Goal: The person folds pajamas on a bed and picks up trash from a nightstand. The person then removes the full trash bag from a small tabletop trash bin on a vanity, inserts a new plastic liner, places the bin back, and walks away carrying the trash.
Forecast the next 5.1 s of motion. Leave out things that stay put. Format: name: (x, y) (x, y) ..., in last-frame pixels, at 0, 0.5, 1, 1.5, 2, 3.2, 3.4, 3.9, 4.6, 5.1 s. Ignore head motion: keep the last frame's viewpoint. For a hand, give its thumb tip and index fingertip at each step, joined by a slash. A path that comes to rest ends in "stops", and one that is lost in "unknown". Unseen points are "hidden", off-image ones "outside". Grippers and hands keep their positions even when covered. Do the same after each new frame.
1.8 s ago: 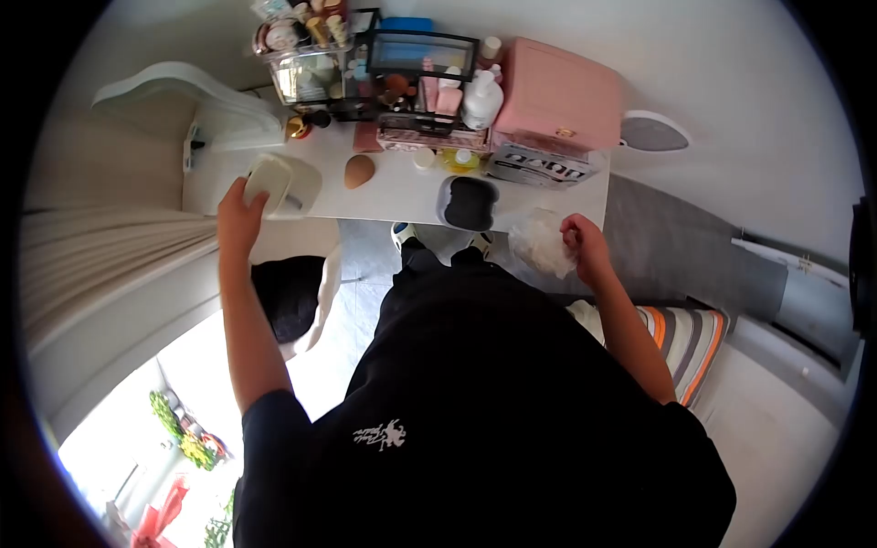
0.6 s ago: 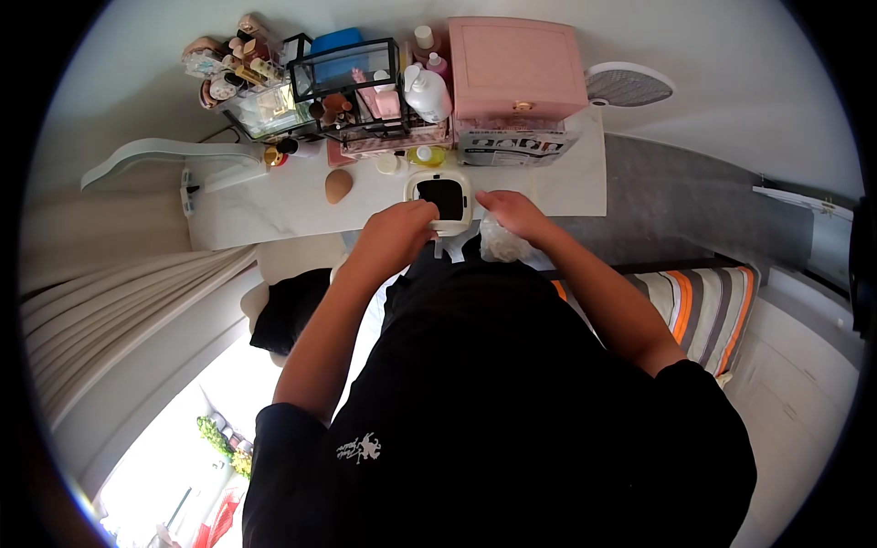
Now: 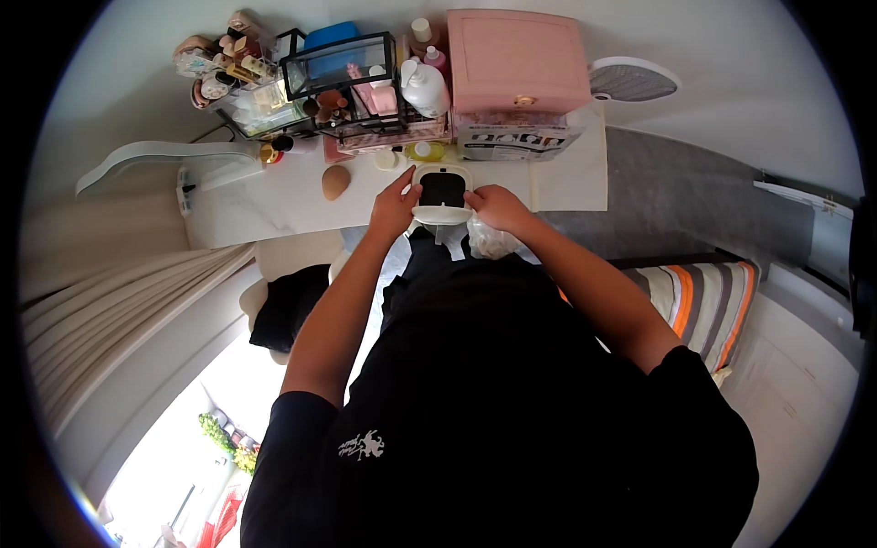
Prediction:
right hand: (464, 194)/(475, 203) (471, 194)/(476, 196) (473, 192)/(473, 187) (469, 192)/(476, 192) (473, 190)/(478, 191) (470, 189)/(478, 183) (471, 187)/(478, 183) (471, 191)/(481, 188) (473, 194)/(488, 192) (468, 199)/(483, 187)

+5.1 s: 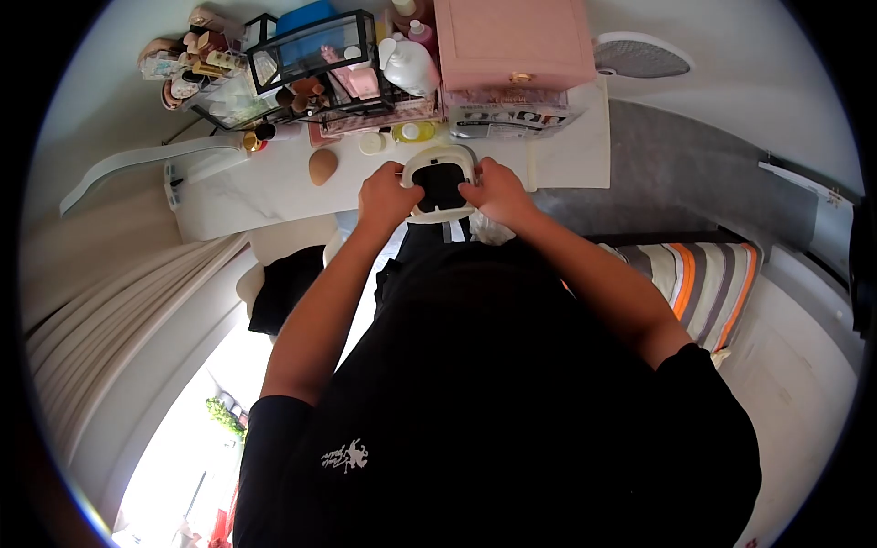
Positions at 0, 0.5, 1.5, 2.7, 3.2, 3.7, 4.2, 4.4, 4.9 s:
cream trash bin lid: (440, 192) (439, 191) (438, 197) (433, 205) (434, 205) (427, 195) (416, 188) (422, 184) (423, 183)
small cream trash bin with black liner: (440, 181) (439, 183) (437, 187) (443, 197) (451, 197) (443, 196) stops
clear plastic bag of trash: (491, 229) (492, 224) (487, 219) (509, 163) (510, 157) (516, 162) stops
left hand: (417, 186)/(402, 167) (413, 181)/(396, 164) (419, 196)/(410, 181) (405, 221)/(405, 171) (429, 202)/(409, 165) (413, 205)/(406, 164) (424, 208)/(421, 212) (425, 206)/(418, 207) (423, 203)/(416, 198)
right hand: (461, 184)/(477, 169) (462, 179)/(478, 173) (458, 181)/(474, 167) (441, 175)/(450, 161) (441, 178)/(445, 165) (441, 174)/(446, 160) (439, 172)/(448, 159) (442, 169)/(452, 155) (444, 170)/(454, 153)

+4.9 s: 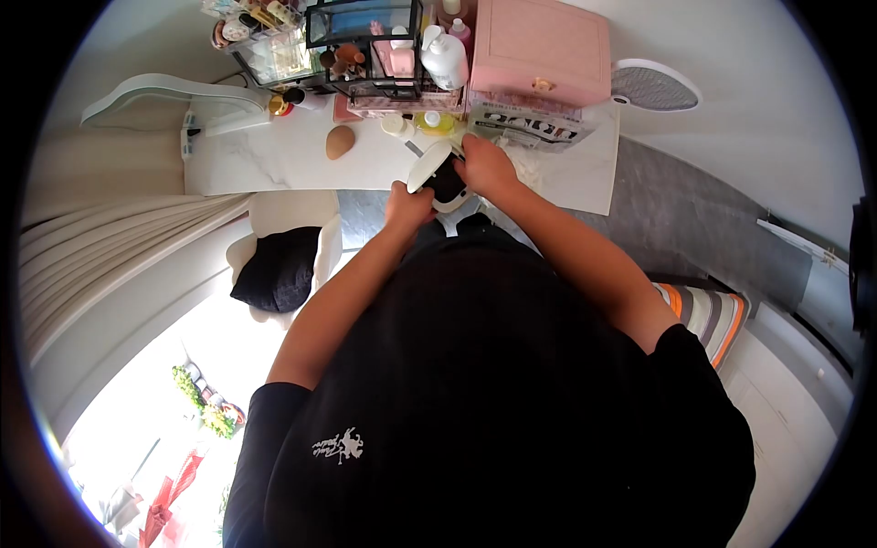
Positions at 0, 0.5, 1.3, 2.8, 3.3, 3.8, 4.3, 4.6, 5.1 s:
cream trash bin lid: (434, 170) (434, 169) (436, 166) (440, 156) (441, 158) (444, 157) (451, 159) (454, 159) (465, 168)
small cream trash bin with black liner: (447, 182) (446, 181) (448, 180) (446, 178) (449, 173) (452, 174) (460, 174) (464, 172) (468, 173)
clear plastic bag of trash: (523, 169) (526, 168) (522, 167) (513, 170) (519, 177) (520, 178) (497, 201) (505, 198) (510, 206)
left hand: (431, 188)/(425, 184) (431, 191)/(425, 187) (432, 190)/(425, 195) (433, 190)/(418, 179) (432, 182)/(419, 178) (431, 182)/(423, 181) (436, 182)/(420, 157) (435, 180)/(423, 155) (458, 176)/(431, 146)
right hand: (457, 160)/(469, 147) (463, 161)/(471, 149) (464, 160)/(469, 151) (442, 192)/(451, 182) (439, 197)/(448, 189) (442, 199)/(451, 187) (472, 164)/(478, 158) (478, 148)/(478, 137) (484, 164)/(490, 156)

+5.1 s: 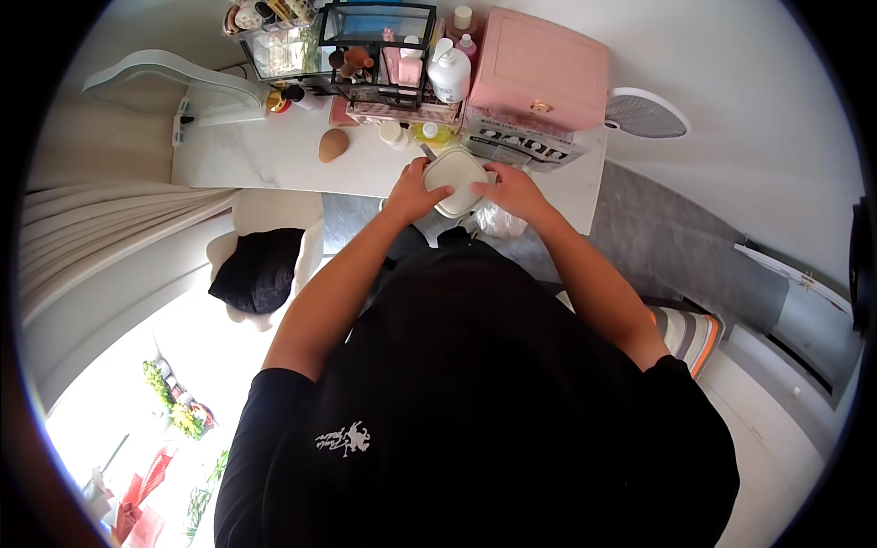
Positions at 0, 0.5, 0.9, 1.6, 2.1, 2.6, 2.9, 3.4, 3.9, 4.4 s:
cream trash bin lid: (456, 181) (397, 185) (346, 191) (186, 163) (171, 144) (165, 132) (166, 132) (164, 135) (164, 135) hidden
small cream trash bin with black liner: (459, 186) (412, 186) (369, 188) (199, 163) (185, 146) (179, 135) (179, 134) (178, 136) (178, 136) hidden
clear plastic bag of trash: (499, 221) (489, 231) (483, 221) (421, 232) (413, 230) (407, 229) (374, 214) (397, 223) (457, 226) (573, 347)
left hand: (451, 188)/(426, 157) (458, 218)/(432, 152) (352, 221)/(320, 158) (183, 182)/(169, 146) (176, 146)/(150, 141) (170, 130)/(144, 132) (172, 131)/(144, 133) (169, 150)/(150, 150) unknown
right hand: (478, 178)/(483, 170) (460, 200)/(475, 183) (472, 194)/(475, 189) (437, 223)/(440, 218) (425, 233)/(428, 231) (418, 237)/(421, 234) (381, 213)/(386, 210) (406, 220)/(410, 213) (481, 265)/(484, 241) (568, 360)/(573, 350)

